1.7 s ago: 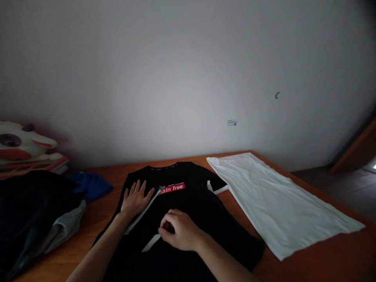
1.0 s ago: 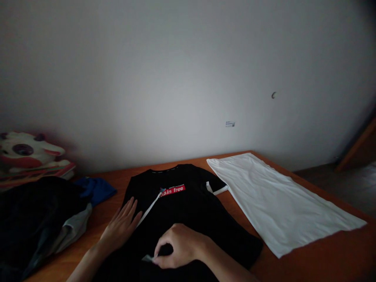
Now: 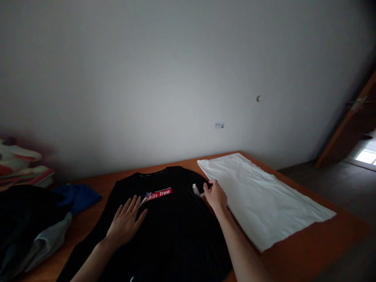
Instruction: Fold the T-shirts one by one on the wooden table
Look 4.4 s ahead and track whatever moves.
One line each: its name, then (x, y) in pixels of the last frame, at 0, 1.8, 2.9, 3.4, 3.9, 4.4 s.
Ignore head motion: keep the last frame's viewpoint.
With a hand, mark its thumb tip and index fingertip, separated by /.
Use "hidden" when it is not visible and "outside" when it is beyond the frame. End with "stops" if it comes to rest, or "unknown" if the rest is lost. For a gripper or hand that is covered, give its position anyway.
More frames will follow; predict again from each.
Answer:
left hand: (141, 216)/(144, 205) (191, 197)/(189, 188) (180, 190)/(173, 186) (171, 182)/(167, 181) (167, 186)/(162, 185) (163, 196)/(162, 187)
right hand: (206, 184)/(208, 183) (191, 165)/(192, 163) (196, 203)/(190, 195) (195, 205)/(191, 202) (197, 205)/(193, 202) (196, 204)/(190, 202)

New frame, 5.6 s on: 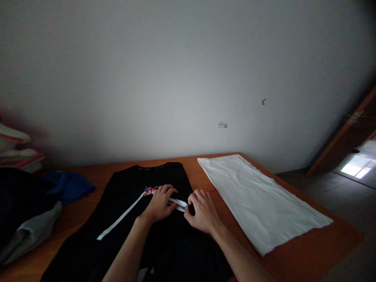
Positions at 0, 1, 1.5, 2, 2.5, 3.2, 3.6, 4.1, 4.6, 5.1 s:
left hand: (173, 203)/(177, 193) (155, 192)/(163, 188) (154, 194)/(162, 190) (163, 190)/(163, 187) (188, 186)/(187, 181) (184, 175)/(185, 171) (176, 189)/(176, 182) (140, 205)/(144, 192) (122, 223)/(122, 204) (114, 241)/(120, 231)
right hand: (188, 208)/(189, 205) (192, 205)/(188, 200) (185, 217)/(180, 210) (188, 212)/(182, 205) (188, 210)/(182, 211) (190, 203)/(184, 200) (190, 205)/(183, 198) (190, 205)/(182, 200) (183, 207)/(182, 194) (185, 206)/(183, 193)

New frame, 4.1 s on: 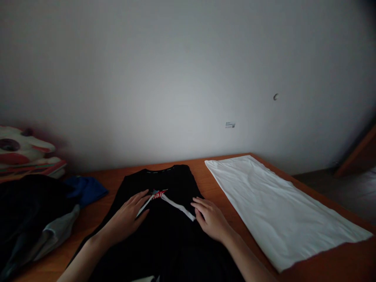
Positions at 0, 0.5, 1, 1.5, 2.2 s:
black T-shirt with white trim: (160, 225) (160, 225) (160, 225) (160, 225) (159, 232)
left hand: (147, 210)/(151, 196) (132, 227)/(132, 208) (123, 244)/(129, 234) (121, 251)/(122, 253) (122, 251)/(111, 263)
right hand: (196, 210)/(189, 205) (190, 212)/(189, 198) (192, 211)/(190, 197) (195, 213)/(195, 197) (207, 254)/(210, 252)

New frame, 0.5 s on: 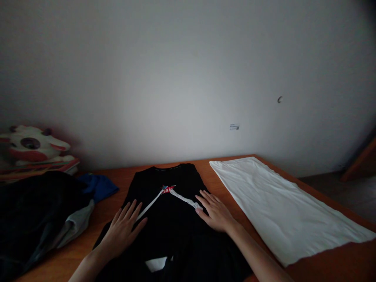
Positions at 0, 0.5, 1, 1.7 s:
left hand: (143, 222)/(142, 204) (138, 236)/(141, 228) (136, 241)/(136, 244) (138, 242)/(128, 252)
right hand: (197, 210)/(196, 197) (200, 209)/(197, 196) (203, 211)/(202, 195) (217, 247)/(219, 246)

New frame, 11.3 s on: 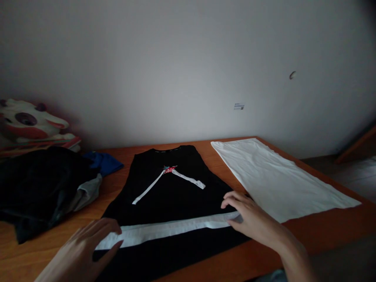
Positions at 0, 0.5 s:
right hand: (236, 219)/(225, 211) (227, 219)/(223, 221)

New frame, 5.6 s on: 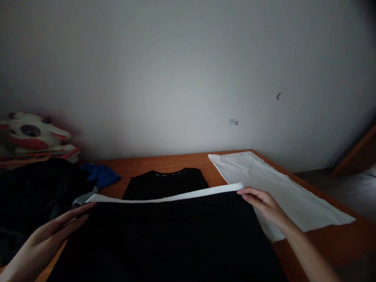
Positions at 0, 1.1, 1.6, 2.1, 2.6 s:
black T-shirt with white trim: (167, 226) (169, 211) (166, 210) (168, 217) (168, 217)
right hand: (241, 195)/(236, 194) (219, 188)/(216, 187) (239, 235)/(222, 230) (213, 215)/(209, 213) (184, 189)/(186, 179)

